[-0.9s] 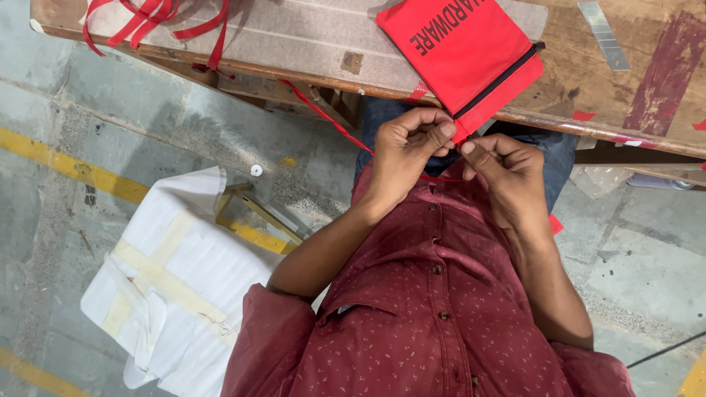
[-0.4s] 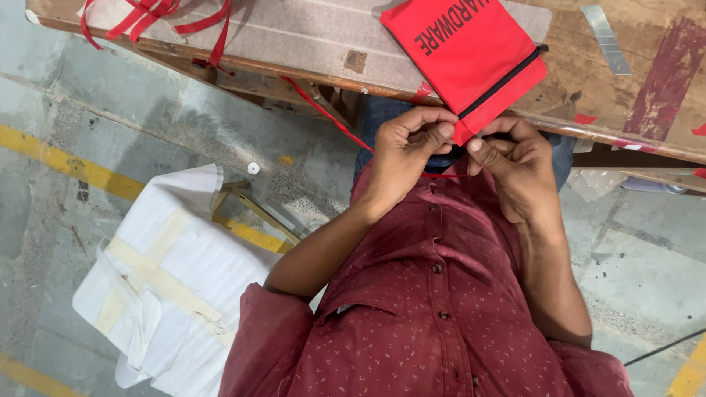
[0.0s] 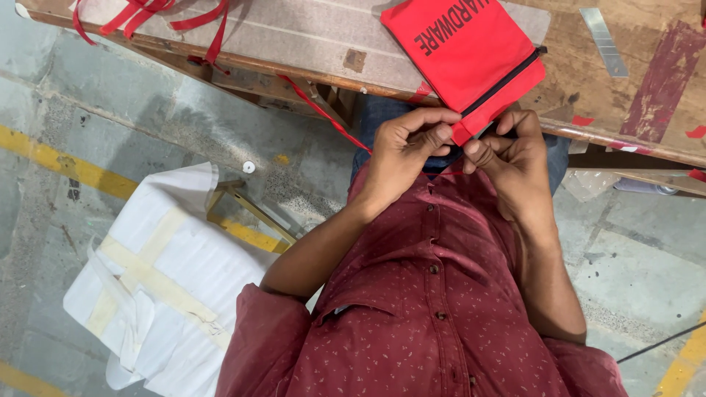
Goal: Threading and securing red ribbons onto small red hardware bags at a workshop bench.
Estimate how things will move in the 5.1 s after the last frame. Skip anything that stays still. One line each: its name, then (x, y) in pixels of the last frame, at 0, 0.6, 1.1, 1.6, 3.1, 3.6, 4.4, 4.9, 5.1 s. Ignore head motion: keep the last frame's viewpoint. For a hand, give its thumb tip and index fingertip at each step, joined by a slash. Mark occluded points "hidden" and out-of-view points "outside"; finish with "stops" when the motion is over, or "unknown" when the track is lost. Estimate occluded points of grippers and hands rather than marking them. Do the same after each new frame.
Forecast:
red HARDWARE bag with black zipper: (464, 57) (464, 57) (454, 62) (462, 53) (441, 56) (440, 162) (455, 164) (482, 163) (490, 159)
long thin red ribbon: (344, 131) (361, 107) (361, 118) (367, 112) (319, 137) (302, 104) (330, 120) (344, 118) (346, 120)
left hand: (447, 126)/(457, 115) (450, 130)/(455, 115) (419, 136)/(413, 113) (434, 135)/(422, 97) (423, 150)/(420, 143) (493, 127)/(484, 124) (478, 125)/(491, 117) (500, 166)/(506, 143) (487, 160)/(494, 136)
right hand: (473, 140)/(502, 129) (468, 132)/(491, 119) (437, 153)/(454, 109) (451, 141)/(454, 122) (459, 118)/(444, 105) (492, 154)/(496, 147) (498, 164)/(489, 141) (526, 139)/(516, 119) (515, 125)/(508, 117)

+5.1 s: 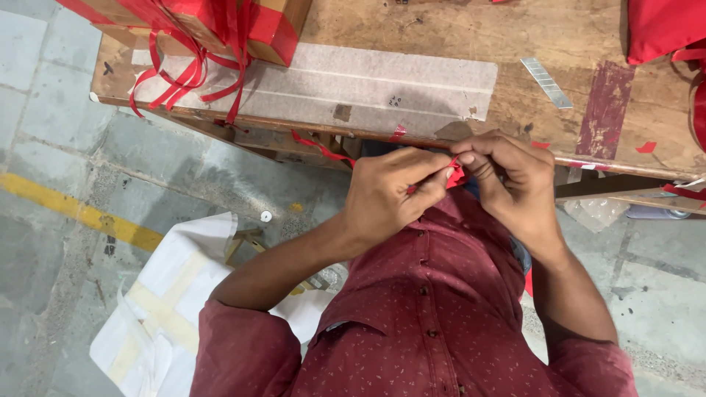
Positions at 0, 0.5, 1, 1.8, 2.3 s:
red HARDWARE bag with black zipper: (450, 179) (451, 206) (456, 195) (456, 182) (466, 182)
long thin red ribbon: (336, 157) (350, 162) stops
left hand: (444, 178)/(447, 159) (451, 188)/(462, 163) (446, 171)/(457, 175) (452, 172)/(463, 168) (458, 177)/(469, 175)
right hand: (467, 153)/(460, 147) (468, 164)/(460, 168) (450, 189)/(467, 146) (471, 177)/(478, 168) (484, 174)/(485, 165)

